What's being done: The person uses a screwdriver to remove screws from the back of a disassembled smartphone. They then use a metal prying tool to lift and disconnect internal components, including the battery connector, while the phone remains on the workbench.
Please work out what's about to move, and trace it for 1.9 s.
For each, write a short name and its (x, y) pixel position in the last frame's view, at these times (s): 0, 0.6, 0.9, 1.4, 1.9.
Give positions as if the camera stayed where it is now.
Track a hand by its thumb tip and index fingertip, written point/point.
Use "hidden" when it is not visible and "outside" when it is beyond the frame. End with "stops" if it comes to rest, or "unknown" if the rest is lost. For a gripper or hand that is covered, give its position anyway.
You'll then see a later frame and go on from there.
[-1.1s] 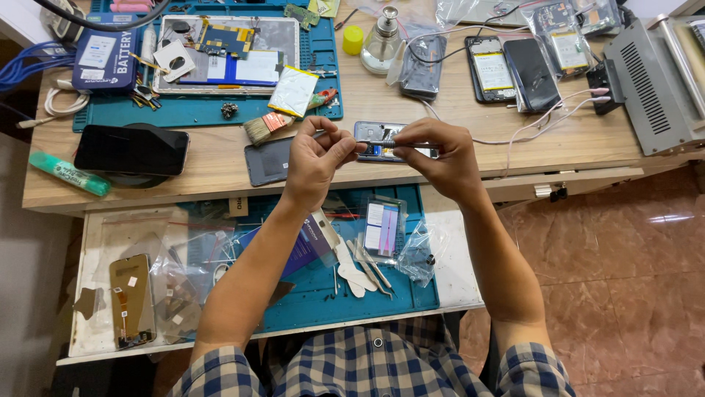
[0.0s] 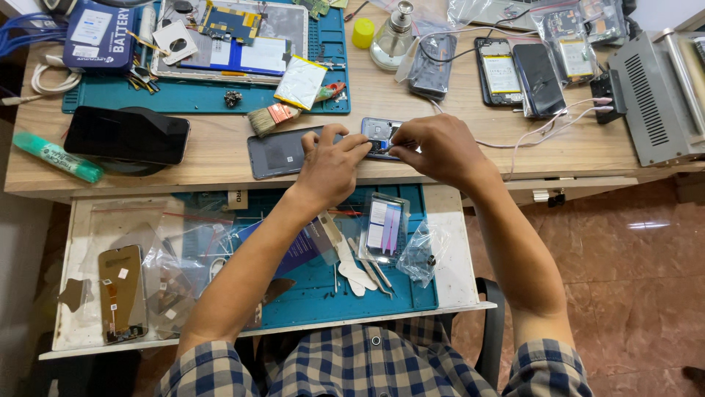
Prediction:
left hand: (345, 160)/(368, 150) (347, 160)/(369, 149) (317, 143)/(344, 123) (300, 142)/(301, 137) (300, 132)/(296, 134)
right hand: (396, 148)/(394, 144) (393, 149)/(392, 145) (376, 141)/(395, 139) (386, 149)/(381, 127) (383, 146)/(392, 137)

